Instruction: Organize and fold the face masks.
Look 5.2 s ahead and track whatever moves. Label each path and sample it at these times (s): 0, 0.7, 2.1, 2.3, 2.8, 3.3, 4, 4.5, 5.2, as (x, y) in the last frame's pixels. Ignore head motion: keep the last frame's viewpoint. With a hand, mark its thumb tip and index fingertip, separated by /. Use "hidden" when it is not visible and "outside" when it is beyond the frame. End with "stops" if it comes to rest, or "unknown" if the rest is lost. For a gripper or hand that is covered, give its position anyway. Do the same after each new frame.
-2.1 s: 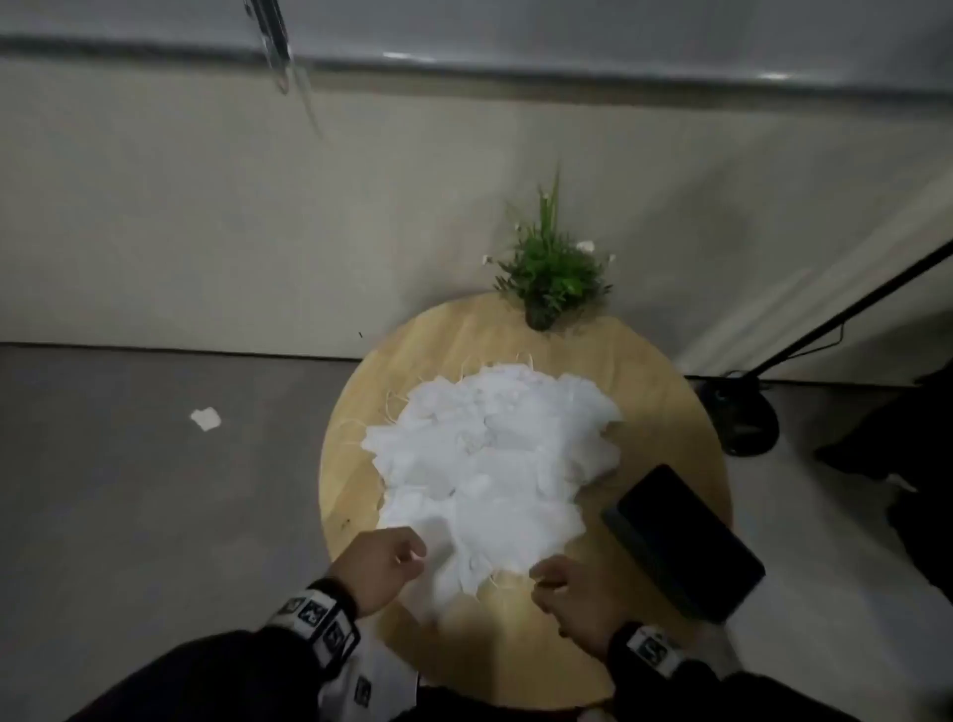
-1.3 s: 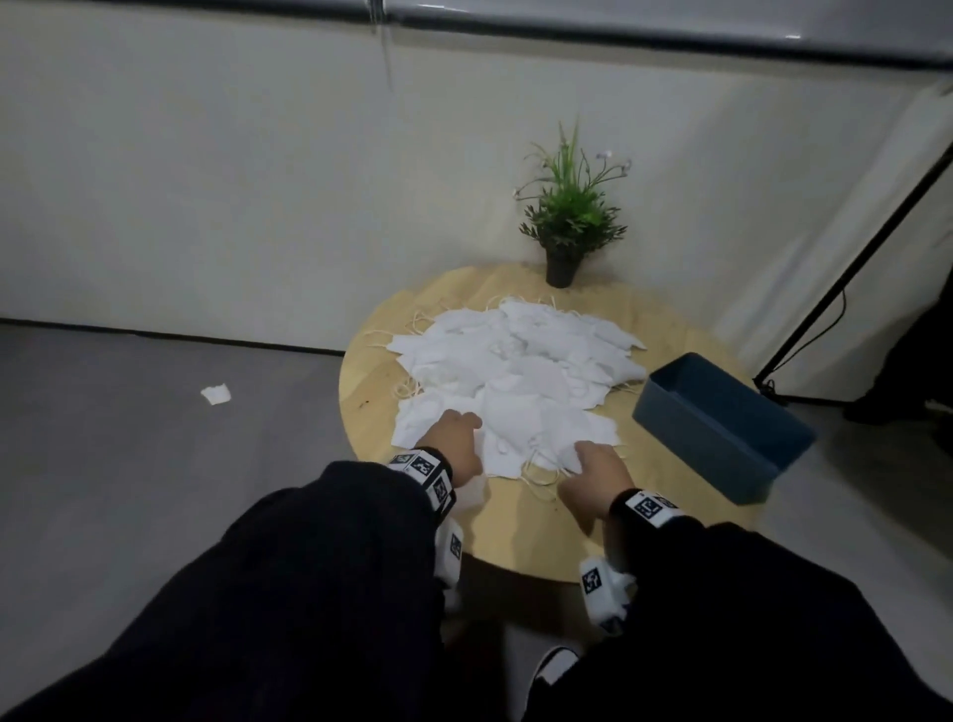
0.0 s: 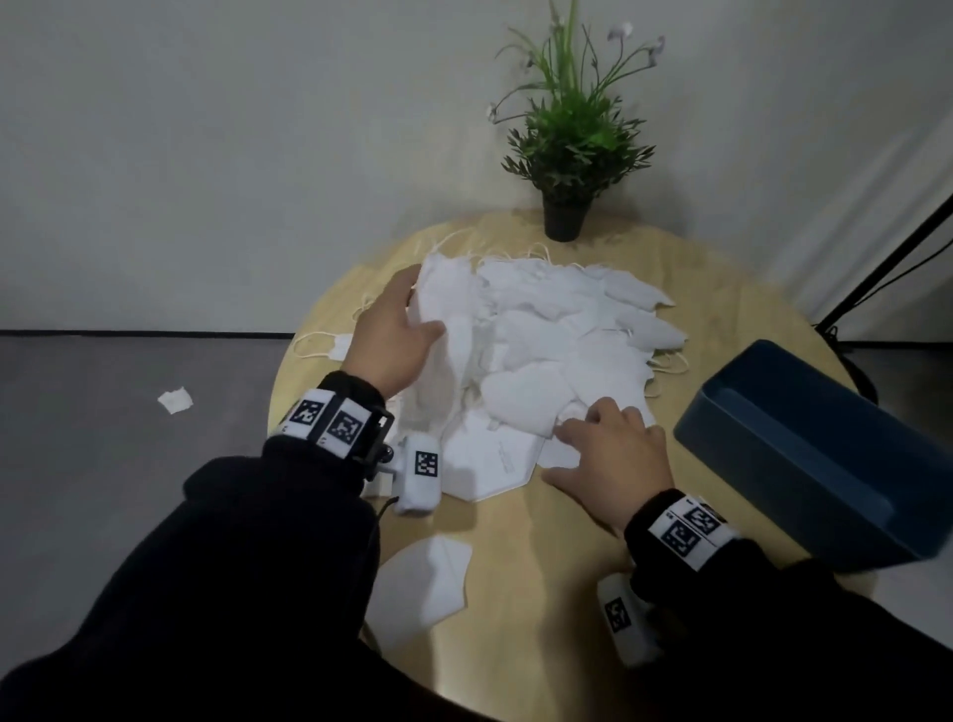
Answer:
long white face mask: (444, 335) (470, 336) stops
white folded face mask: (573, 442) (567, 472) (549, 440) (513, 421) (532, 422) (532, 435) (560, 554) stops
white folded face mask: hidden hidden hidden hidden hidden hidden hidden (619, 398) (601, 417)
left hand: (438, 321)/(427, 270) (467, 491)/(450, 429) (544, 374)/(556, 379) (494, 350)/(501, 356) (489, 364)/(504, 364) (487, 384)/(515, 345) (496, 501)/(509, 466) (406, 479)/(388, 406) (479, 386)/(455, 401)
right hand: (541, 469)/(555, 433) (556, 495)/(589, 418) (558, 416)/(555, 400) (603, 384)/(592, 400) (535, 465)/(552, 446) (601, 396)/(625, 411) (586, 498)/(578, 446) (542, 490)/(542, 484) (608, 388)/(605, 376)

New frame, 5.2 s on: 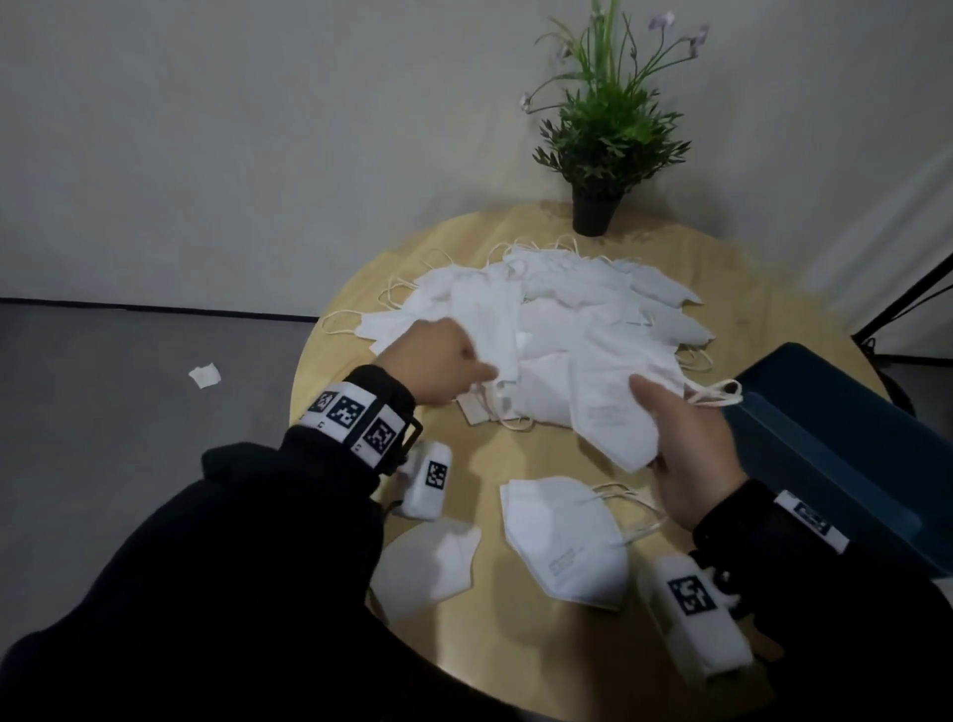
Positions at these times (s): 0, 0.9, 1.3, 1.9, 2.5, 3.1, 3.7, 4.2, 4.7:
white folded face mask: (618, 409) (626, 407) (600, 417) (593, 421) (588, 427) (559, 431) (528, 466) (573, 530) (564, 534)
white folded face mask: hidden hidden (515, 385) (547, 346) (565, 434) (555, 423) (528, 457) hidden hidden
left hand: (498, 372)/(473, 386) (495, 403)/(485, 409) (481, 354)/(508, 339) (484, 309)/(506, 291) (559, 390)/(579, 371) (521, 384)/(523, 374) (495, 408)/(516, 385) (515, 491)/(539, 490) (495, 501)/(494, 467)
right hand: (627, 381)/(625, 370) (643, 385)/(644, 380) (619, 410)/(618, 395) (631, 388)/(605, 380) (612, 385)/(587, 381) (632, 388)/(616, 412) (600, 434)/(599, 440) (667, 504)/(658, 486) (593, 522)/(577, 500)

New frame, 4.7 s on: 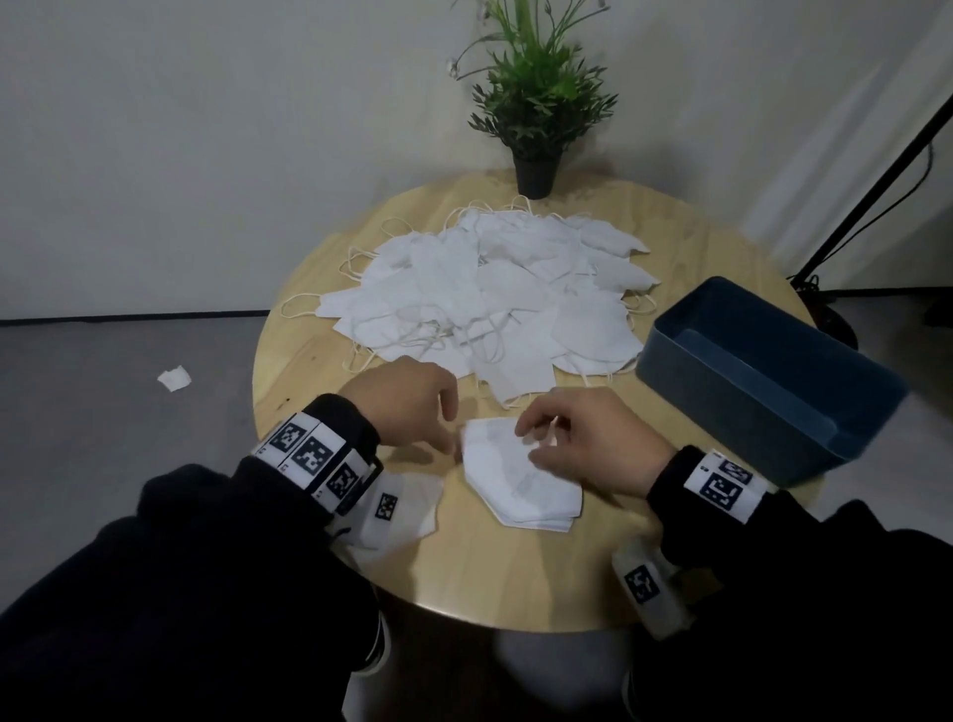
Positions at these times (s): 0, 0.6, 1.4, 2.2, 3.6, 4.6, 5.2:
pile of white face masks: (484, 295) (484, 295) (517, 272) (526, 240) (511, 283) (522, 242) (522, 242)
white folded face mask: hidden hidden hidden hidden hidden (442, 322) (452, 264)
white folded face mask: hidden hidden hidden hidden (558, 343) (549, 361) (542, 323)
left hand: (450, 450)/(447, 420) (402, 376)/(401, 341) (483, 249)/(438, 272) (515, 261)/(510, 200) (478, 364)/(465, 288) (425, 321)/(430, 254) (432, 255)/(435, 233)
right hand: (538, 457)/(522, 439) (558, 325)/(566, 312) (534, 275)/(577, 252) (527, 263)/(550, 229) (550, 361)/(568, 319) (562, 336)/(566, 333) (561, 316)/(559, 318)

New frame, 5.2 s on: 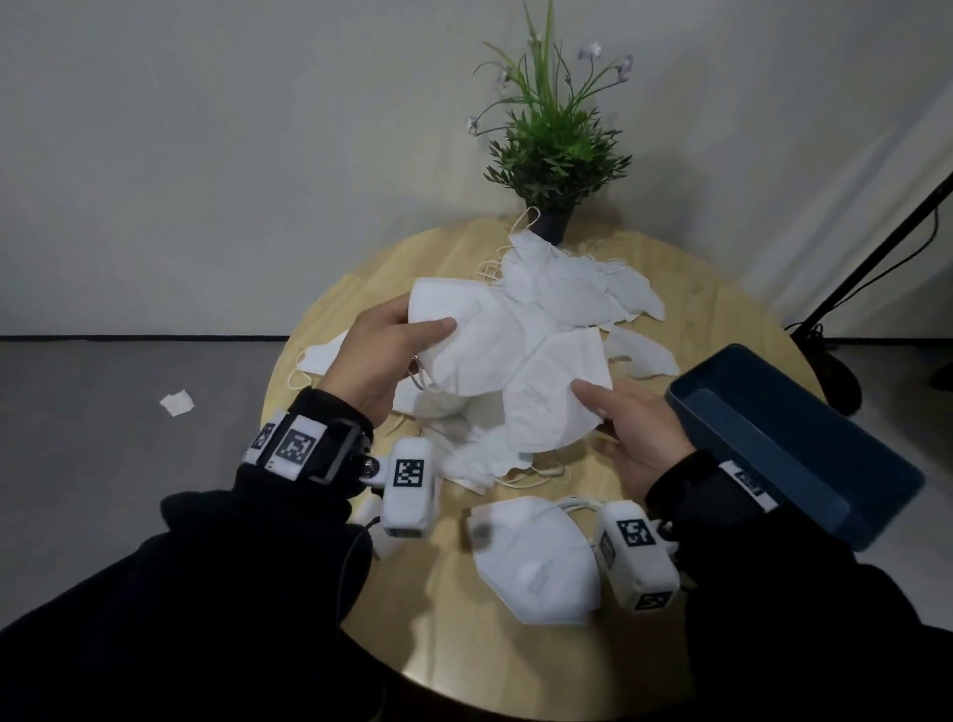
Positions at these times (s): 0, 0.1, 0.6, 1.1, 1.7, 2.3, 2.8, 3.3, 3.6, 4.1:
white folded face mask: (469, 335) (471, 333) (472, 339) (537, 382) (514, 398) (536, 562) (539, 560) (561, 533) (568, 502) (548, 578)
white folded face mask: (555, 392) (563, 393) (571, 372) (570, 374) hidden hidden hidden hidden hidden hidden
left hand: (450, 327)/(454, 304) (454, 329)/(457, 306) (458, 336)/(462, 322) (520, 363)/(522, 363) (488, 377)/(485, 345) (499, 518)/(500, 501) (516, 545)/(513, 488) (539, 553)/(529, 501) (536, 536)/(534, 475) (521, 562)/(535, 525)
right hand: (574, 386)/(572, 386) (575, 382)/(579, 384) (597, 353)/(589, 354) (555, 367)/(536, 360) (563, 405)/(573, 430) (577, 531)/(582, 530) (595, 482)/(626, 492) (564, 583)/(577, 539) (559, 540)/(565, 485) (585, 498)/(575, 504)

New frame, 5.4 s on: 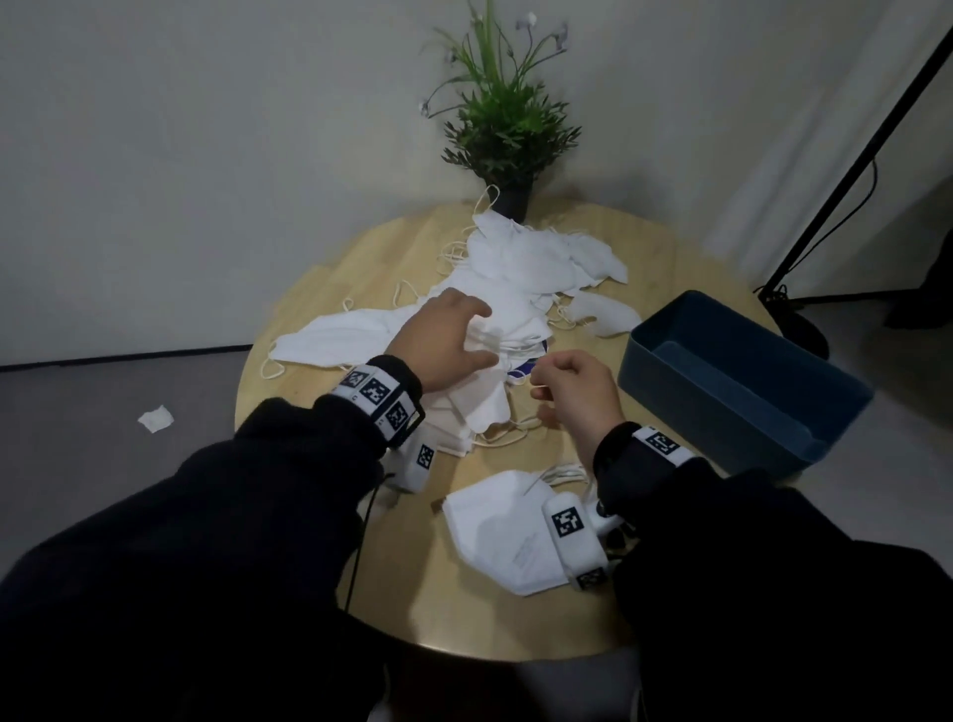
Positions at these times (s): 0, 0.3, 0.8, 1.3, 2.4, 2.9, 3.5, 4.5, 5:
bunch of white face masks: (503, 327) (517, 320) (464, 259) (450, 330) (457, 316) (409, 278) (465, 313) stops
white folded face mask: hidden hidden hidden (513, 356) (493, 354) (526, 351) (504, 359) (468, 341) (500, 442)
left hand: (495, 358)/(487, 312) (528, 353)/(509, 300) (447, 270)/(444, 262) (422, 314)/(413, 313) (447, 320)/(434, 298) (370, 268)/(373, 256) (449, 325)/(449, 280) (428, 356)/(438, 332) (461, 410)/(479, 365)
right hand: (539, 373)/(536, 368) (546, 352)/(544, 352) (545, 330)/(548, 336) (544, 373)/(535, 352) (506, 346)/(510, 338) (543, 362)/(537, 342) (535, 366)/(524, 337) (541, 339)/(567, 356) (541, 428)/(572, 434)

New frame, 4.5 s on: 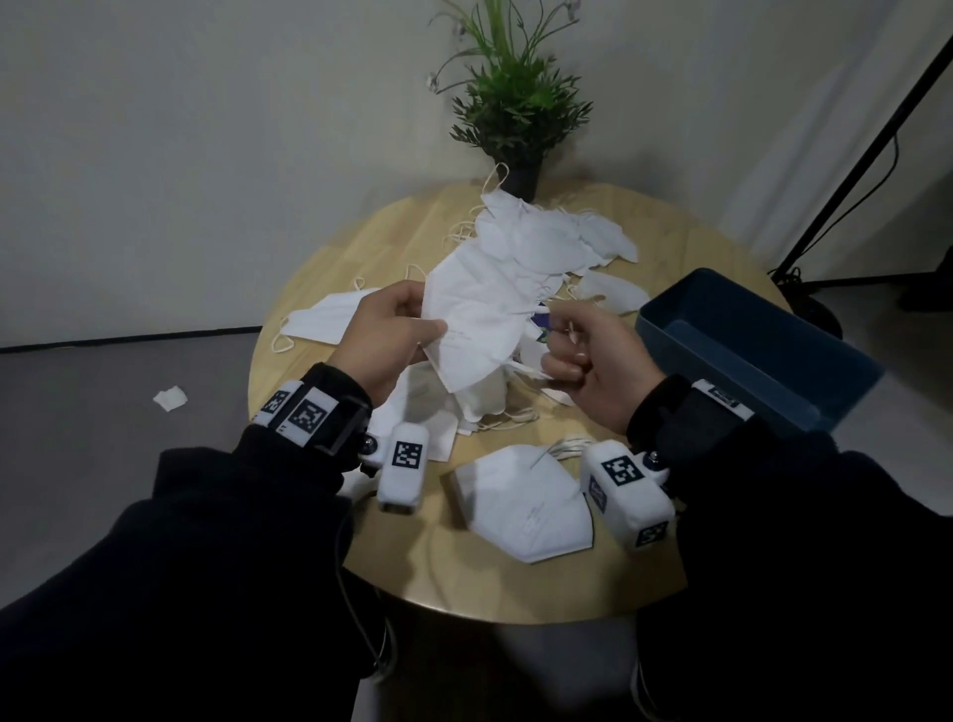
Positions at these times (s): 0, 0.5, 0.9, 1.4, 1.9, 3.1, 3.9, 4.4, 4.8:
white folded face mask: (476, 317) (508, 416) (522, 498) (527, 499) (526, 500) (528, 510) hidden hidden hidden
white folded face mask: hidden hidden hidden hidden hidden (442, 413) (526, 502) (529, 499) (532, 496)
left hand: (437, 332)/(447, 308) (469, 385)/(488, 340) (466, 491)/(483, 464) (477, 494)/(484, 448) (485, 477)/(501, 447) (404, 384)/(410, 381) (489, 481)/(490, 469) (504, 465)/(496, 446) (498, 471)/(505, 444)
right hand: (549, 315)/(576, 332) (548, 403)/(579, 408) (583, 434)/(580, 431) (578, 431)/(579, 417) (560, 418)/(558, 418) (531, 409)/(540, 416) (605, 449)/(609, 448) (534, 440)/(542, 415) (596, 449)/(599, 430)

